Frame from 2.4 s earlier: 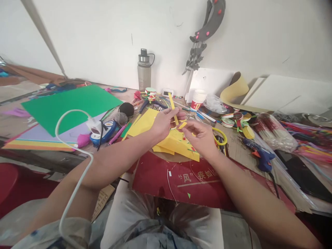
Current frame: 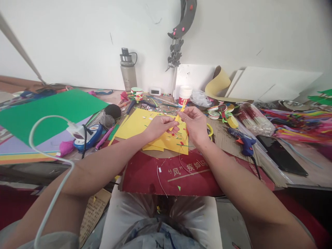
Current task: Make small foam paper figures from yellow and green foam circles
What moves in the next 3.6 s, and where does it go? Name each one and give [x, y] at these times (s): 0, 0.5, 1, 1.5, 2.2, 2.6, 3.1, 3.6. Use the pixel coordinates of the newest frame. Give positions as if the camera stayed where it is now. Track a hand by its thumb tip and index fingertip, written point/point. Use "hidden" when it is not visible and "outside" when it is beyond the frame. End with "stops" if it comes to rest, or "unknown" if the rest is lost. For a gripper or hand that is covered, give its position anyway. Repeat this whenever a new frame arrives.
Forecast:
right hand: [177, 113]/[183, 113] [177, 111]/[181, 109] [179, 109]/[181, 111] [180, 108]/[182, 112] [180, 108]/[182, 112] [182, 107]/[184, 112] stops

